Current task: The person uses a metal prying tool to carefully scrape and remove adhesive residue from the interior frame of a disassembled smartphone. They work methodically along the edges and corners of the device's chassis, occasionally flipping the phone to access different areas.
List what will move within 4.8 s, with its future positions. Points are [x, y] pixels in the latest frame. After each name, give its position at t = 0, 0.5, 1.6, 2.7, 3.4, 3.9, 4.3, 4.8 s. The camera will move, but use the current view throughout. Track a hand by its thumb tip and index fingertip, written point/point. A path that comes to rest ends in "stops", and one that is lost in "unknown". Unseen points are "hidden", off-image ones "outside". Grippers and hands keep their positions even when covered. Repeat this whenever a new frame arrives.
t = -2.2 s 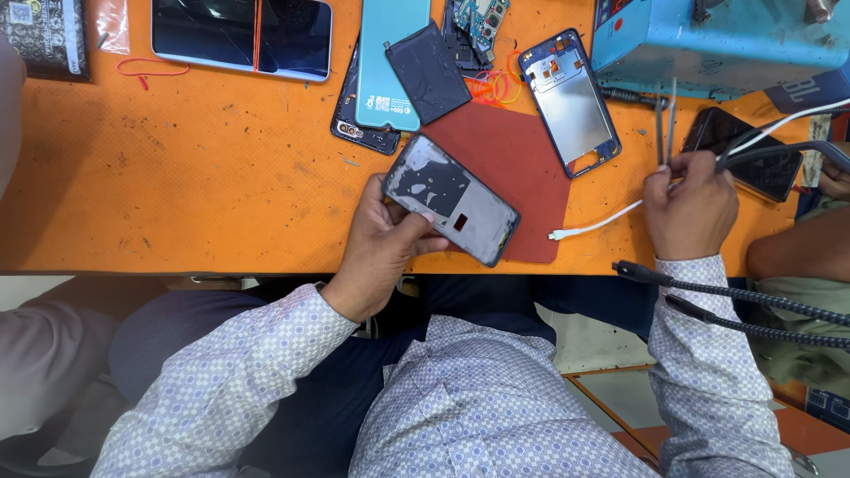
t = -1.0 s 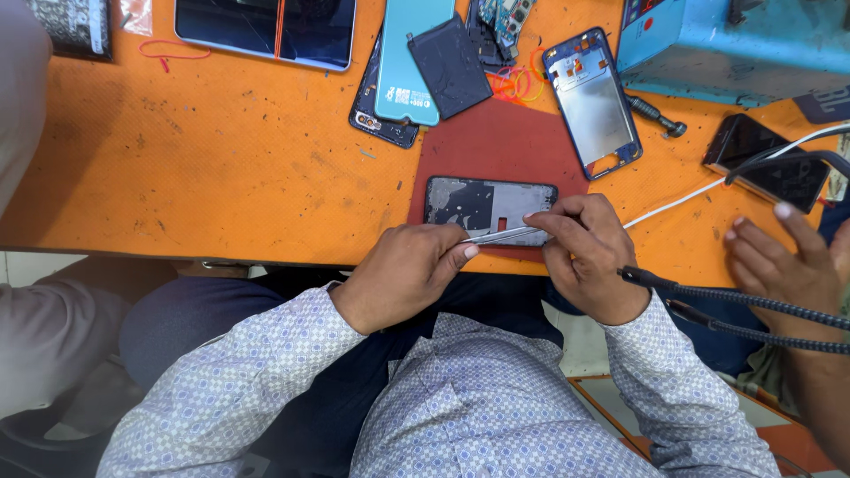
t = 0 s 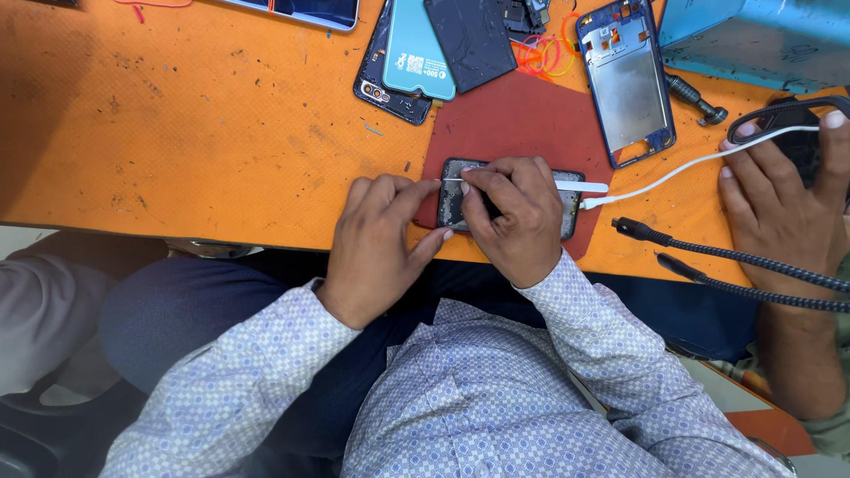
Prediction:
left hand: [443, 238]/[434, 183] [422, 217]/[417, 186] [398, 167]/[385, 156] [447, 238]/[434, 172] [447, 237]/[440, 172] [442, 239]/[438, 176] stops

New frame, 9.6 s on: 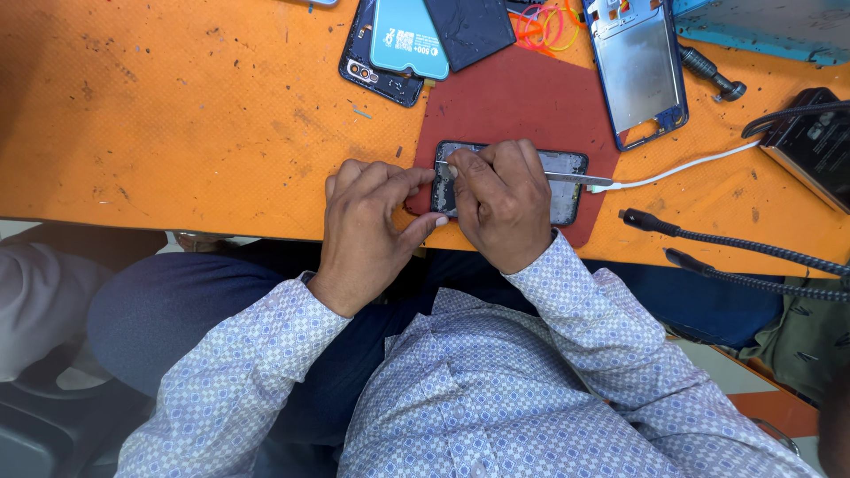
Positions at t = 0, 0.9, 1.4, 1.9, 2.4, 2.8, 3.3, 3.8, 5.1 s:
right hand: [462, 171]/[457, 153] [462, 170]/[458, 162] [464, 164]/[460, 153] [465, 164]/[460, 148] [471, 155]/[472, 139] [466, 169]/[460, 156] [462, 169]/[462, 161] [465, 163]/[462, 155] [466, 179]/[462, 165]

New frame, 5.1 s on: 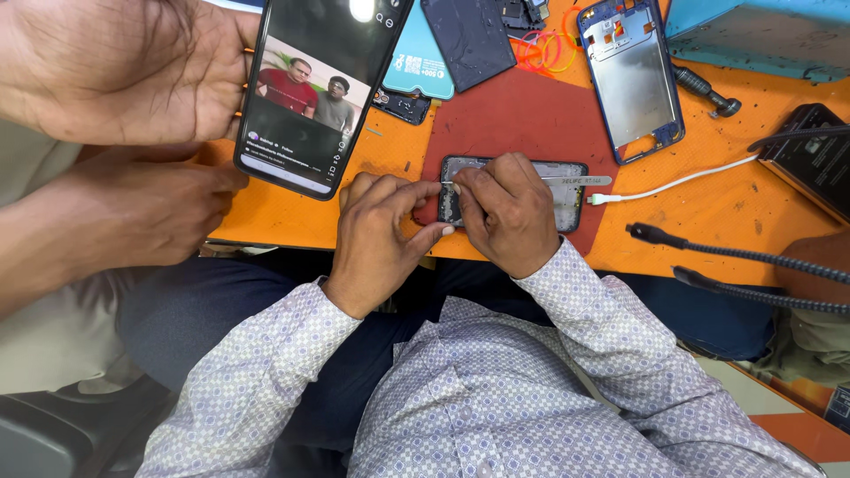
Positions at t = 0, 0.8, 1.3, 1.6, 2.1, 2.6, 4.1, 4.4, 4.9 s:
right hand: [465, 190]/[460, 177] [463, 185]/[461, 174] [463, 186]/[463, 177] [461, 181]/[460, 170] [463, 187]/[464, 177] [462, 184]/[462, 175] [458, 182]/[457, 172] [458, 182]/[457, 170] [460, 170]/[460, 160]

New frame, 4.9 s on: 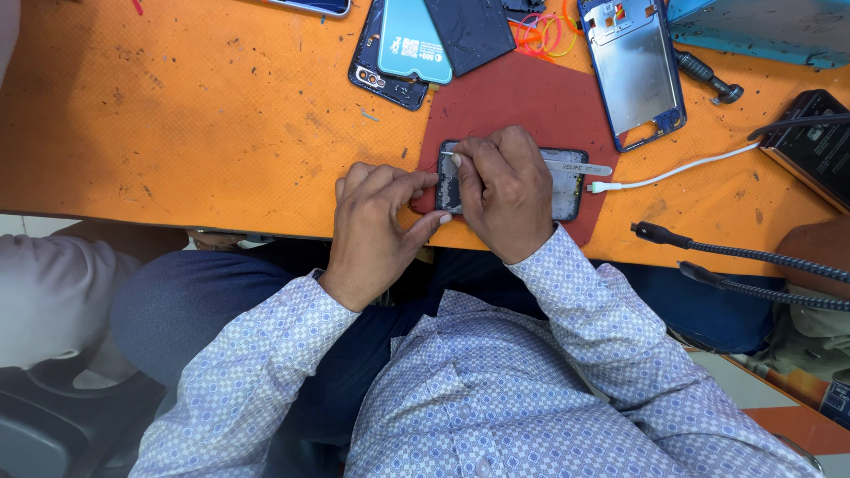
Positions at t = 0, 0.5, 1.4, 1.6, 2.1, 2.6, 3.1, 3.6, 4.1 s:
grey phone chassis with black adhesive residue: [511, 181] [511, 181] [511, 181] [511, 181] [511, 181] [522, 181] stops
metal tweezers: [529, 162] [529, 163] [526, 163] [527, 166] [538, 164] [507, 166] [607, 143] [578, 196] [529, 209]
left hand: [443, 222]/[434, 180] [449, 224]/[433, 163] [443, 222]/[430, 169] [437, 190]/[429, 177] [427, 175]/[427, 145] [465, 233]/[451, 143] [452, 178]/[448, 148] [459, 173]/[453, 153] [458, 232]/[447, 153]
right hand: [463, 160]/[463, 150] [463, 155]/[464, 142] [458, 177]/[453, 163] [467, 172]/[467, 163] [495, 161]/[499, 151] [502, 192]/[512, 146] [539, 165]/[513, 158] [513, 171]/[504, 154] [478, 182]/[483, 170]

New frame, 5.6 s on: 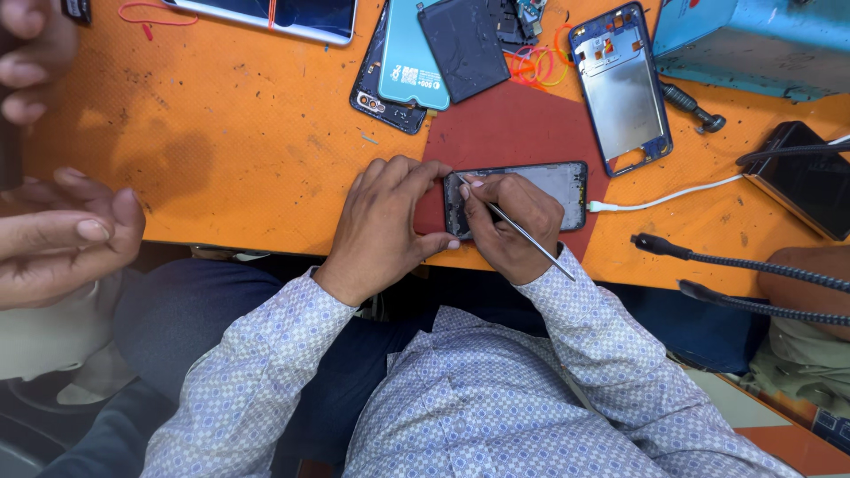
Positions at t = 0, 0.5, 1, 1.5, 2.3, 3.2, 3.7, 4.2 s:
metal tweezers: [517, 228] [517, 228] [517, 226] [513, 225] [528, 226] [528, 228] [549, 223] [531, 208]
right hand: [467, 189]/[480, 193] [468, 187]/[480, 192] [467, 185]/[482, 193] [466, 187]/[479, 191] [482, 183]/[494, 188] [484, 182]/[496, 187] [498, 177]/[513, 185] [468, 195]/[480, 186]

